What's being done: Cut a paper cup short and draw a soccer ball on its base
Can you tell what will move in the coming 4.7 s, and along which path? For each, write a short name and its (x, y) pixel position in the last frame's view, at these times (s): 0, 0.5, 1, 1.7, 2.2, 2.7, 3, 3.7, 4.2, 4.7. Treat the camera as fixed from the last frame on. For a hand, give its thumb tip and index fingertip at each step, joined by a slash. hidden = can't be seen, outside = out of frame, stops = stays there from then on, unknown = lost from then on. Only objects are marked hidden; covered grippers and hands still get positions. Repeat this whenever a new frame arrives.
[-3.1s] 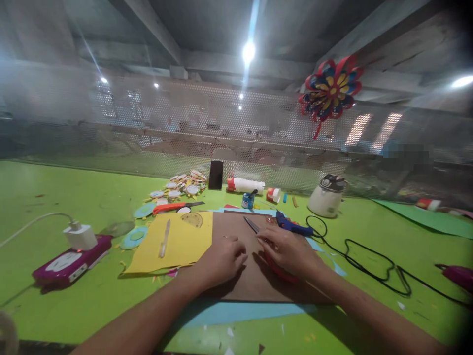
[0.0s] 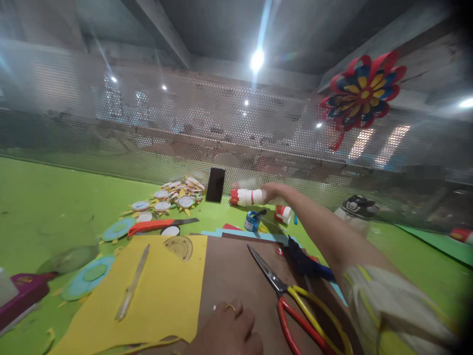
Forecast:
stack of red and white paper cups: (256, 197) (263, 192) (277, 180) (272, 305) (267, 312) (261, 331) (272, 316) (276, 194) (258, 198) (250, 198)
red and white paper cup: hidden (257, 193) (267, 177) (243, 295) (242, 305) (239, 329) (232, 313) (256, 340) (260, 346) (262, 336)
left hand: (253, 335)/(244, 338) (261, 339)/(245, 341) outside/(249, 351) (261, 333)/(259, 272) (259, 338)/(256, 292) outside/(255, 316) (257, 340)/(243, 306) outside/(265, 306) outside/(269, 309) outside/(268, 309)
right hand: (261, 196)/(261, 193) (268, 191)/(268, 186) (285, 188)/(284, 180) (284, 354)/(266, 272) outside/(268, 294) outside/(257, 309) outside/(274, 295) (284, 195)/(285, 188) (265, 200)/(265, 195) (254, 201)/(253, 196)

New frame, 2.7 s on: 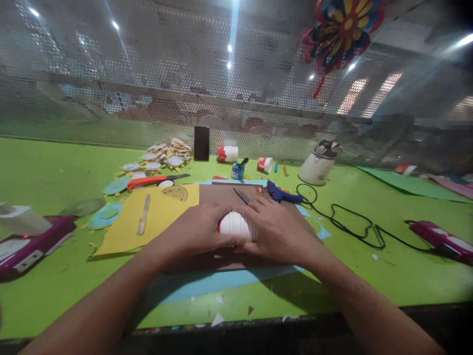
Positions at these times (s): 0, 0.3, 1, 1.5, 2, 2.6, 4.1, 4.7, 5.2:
stack of red and white paper cups: (241, 228) (249, 221) (257, 145) (243, 154) (236, 155) (247, 157) stops
red and white paper cup: (225, 226) (220, 217) (236, 230) (239, 233) (242, 231) (235, 231) (229, 202) (233, 207) (229, 206)
red and white paper cup: hidden hidden (244, 227) (245, 231) (246, 229) (242, 229) (270, 184) (263, 191) (263, 199)
left hand: (238, 238)/(237, 219) (236, 225)/(228, 215) (250, 245)/(244, 214) (251, 243)/(246, 216) (246, 238)/(246, 218) (251, 246)/(242, 217) (243, 220)/(232, 185) (248, 229)/(233, 189) (247, 222)/(236, 196)
right hand: (236, 244)/(238, 216) (250, 239)/(249, 207) (264, 145)/(265, 139) (249, 154)/(249, 150) (239, 157)/(239, 152) (262, 160)/(261, 161) (286, 180)/(282, 168) (267, 192)/(270, 172) (266, 195)/(265, 177)

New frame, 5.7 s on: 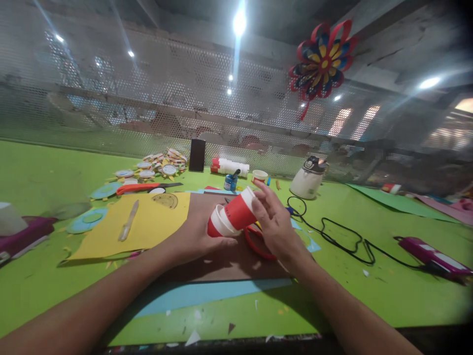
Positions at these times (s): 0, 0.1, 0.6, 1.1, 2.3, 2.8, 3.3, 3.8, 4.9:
red and white paper cup: (240, 212) (234, 214) (231, 215) (231, 220) (227, 234) (231, 231) (229, 235) (230, 227) (231, 223)
left hand: (239, 241)/(237, 211) (239, 241)/(238, 211) (236, 237)/(229, 205) (235, 238)/(230, 213) (226, 217)/(230, 223) (232, 224)/(231, 224) (235, 232)/(227, 237) (234, 233)/(229, 239) (230, 227)/(231, 235)
right hand: (254, 200)/(254, 181) (243, 208)/(243, 188) (248, 205)/(237, 195) (241, 215)/(237, 224) (231, 219)/(234, 230) (230, 220)/(234, 230) (229, 231)/(233, 226) (231, 233)/(232, 229) (233, 227)/(235, 227)

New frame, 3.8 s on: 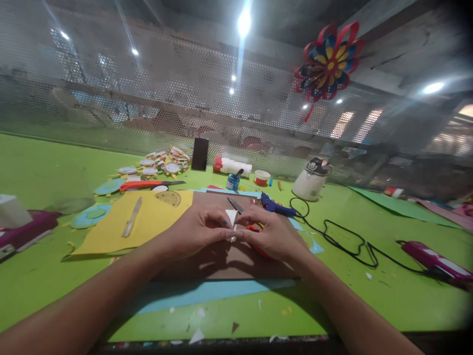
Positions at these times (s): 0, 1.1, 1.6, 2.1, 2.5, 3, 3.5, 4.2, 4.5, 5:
left hand: (239, 232)/(234, 238) (235, 226)/(236, 234) (241, 234)/(237, 240) (234, 230)/(235, 239) (237, 227)/(233, 236) (239, 229)/(235, 234) (238, 221)/(236, 230) (238, 219)/(230, 225) (232, 207)/(225, 214) (232, 205)/(227, 220)
right hand: (235, 232)/(236, 228) (237, 226)/(239, 226) (236, 232)/(237, 230) (237, 230)/(237, 229) (238, 229)/(237, 227) (236, 229)/(236, 229) (241, 219)/(239, 226) (238, 224)/(235, 230) (238, 222)/(236, 227) (239, 219)/(236, 227)

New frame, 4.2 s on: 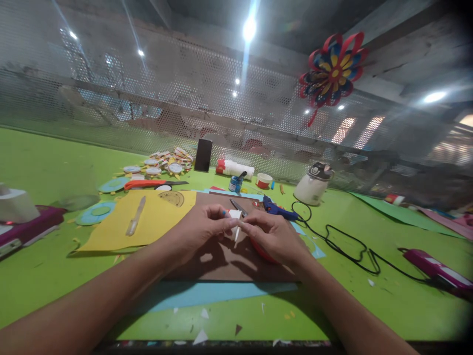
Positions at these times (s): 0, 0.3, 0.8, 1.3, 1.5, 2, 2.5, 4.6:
red and white paper cup: (230, 223) (224, 225) (225, 226) (233, 218) (234, 218) (225, 224) (226, 224) (232, 207)
red and white paper cup: (238, 229) (238, 229) (238, 228) (239, 219) (240, 218) (241, 229) (239, 227) (252, 182)
left hand: (244, 221)/(234, 227) (237, 209)/(230, 215) (237, 207)/(232, 222) (247, 229)/(237, 231) (246, 233)/(238, 238) (229, 200)/(221, 220) (216, 237)/(234, 212) (237, 225)/(232, 192)
right hand: (242, 226)/(239, 232) (242, 224)/(240, 229) (243, 221)/(240, 228) (239, 228)/(236, 236) (236, 231)/(235, 240) (239, 223)/(238, 238) (242, 226)/(238, 228) (262, 183)/(263, 180)

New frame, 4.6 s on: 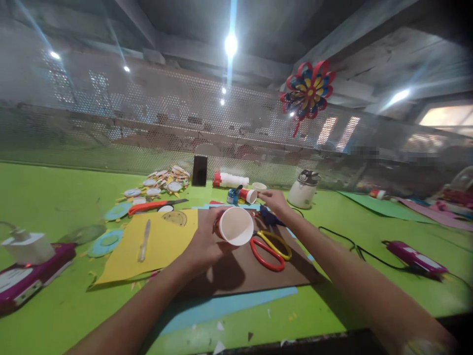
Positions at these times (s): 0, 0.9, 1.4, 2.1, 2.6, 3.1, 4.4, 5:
scissors with red and yellow handles: (257, 235) (260, 229) (259, 231) (263, 218) (269, 215) (268, 221) (271, 226) (262, 244)
red and white paper cup: (234, 226) (212, 213) (212, 211) (218, 216) (213, 212) (218, 209) (210, 206) (205, 217)
left hand: (240, 242)/(232, 211) (227, 219)/(210, 207) (226, 217)/(210, 205) (229, 227)/(217, 213) (220, 223)/(207, 199) (226, 214)/(212, 205) (208, 203)/(206, 209) (201, 197)/(193, 215)
right hand: (257, 195)/(259, 192) (272, 236)/(269, 236) (272, 253)/(262, 242) (265, 241)/(258, 222) (267, 245)/(257, 233) (261, 243)/(252, 229) (263, 241)/(254, 225) (263, 258)/(251, 245)

